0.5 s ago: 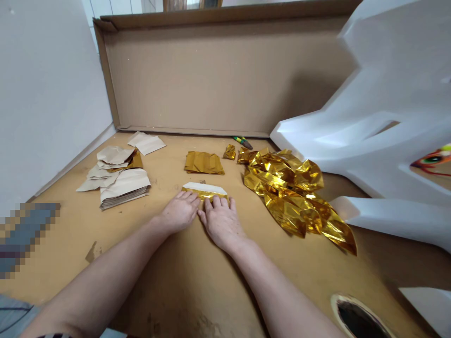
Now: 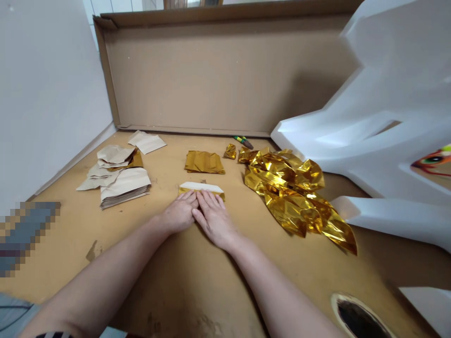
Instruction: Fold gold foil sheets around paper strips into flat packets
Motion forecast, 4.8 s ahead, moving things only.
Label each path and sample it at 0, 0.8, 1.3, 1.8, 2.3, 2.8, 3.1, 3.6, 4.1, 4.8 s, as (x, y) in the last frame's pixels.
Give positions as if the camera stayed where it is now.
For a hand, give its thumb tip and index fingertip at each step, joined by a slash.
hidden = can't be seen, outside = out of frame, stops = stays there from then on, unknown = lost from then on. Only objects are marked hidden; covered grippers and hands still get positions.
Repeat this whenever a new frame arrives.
left hand: (196, 212)/(204, 197) (202, 215)/(195, 194) (203, 212)/(194, 190) (203, 214)/(205, 196) (200, 213)/(197, 195) (198, 206)/(198, 190) (200, 210)/(204, 194) (202, 209)/(203, 195) (188, 200)/(191, 197) (191, 201)/(195, 202)
right hand: (191, 207)/(196, 192) (201, 205)/(209, 192) (205, 203)/(213, 192) (196, 203)/(203, 189) (198, 205)/(204, 192) (197, 206)/(204, 192) (197, 204)/(202, 190) (199, 205)/(205, 192) (208, 202)/(213, 192) (199, 202)/(206, 188)

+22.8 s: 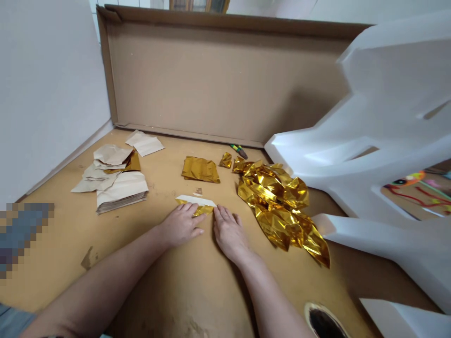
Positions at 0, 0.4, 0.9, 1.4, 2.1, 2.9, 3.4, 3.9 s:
left hand: (203, 231)/(205, 215) (202, 229)/(204, 215) (197, 220)/(202, 208) (185, 209)/(191, 211) (185, 208)/(187, 209) (187, 213)/(197, 210) (186, 211)/(196, 209) (203, 229)/(207, 217)
right hand: (216, 221)/(212, 208) (203, 220)/(201, 207) (197, 218)/(199, 205) (194, 221)/(197, 205) (184, 229)/(187, 210) unknown

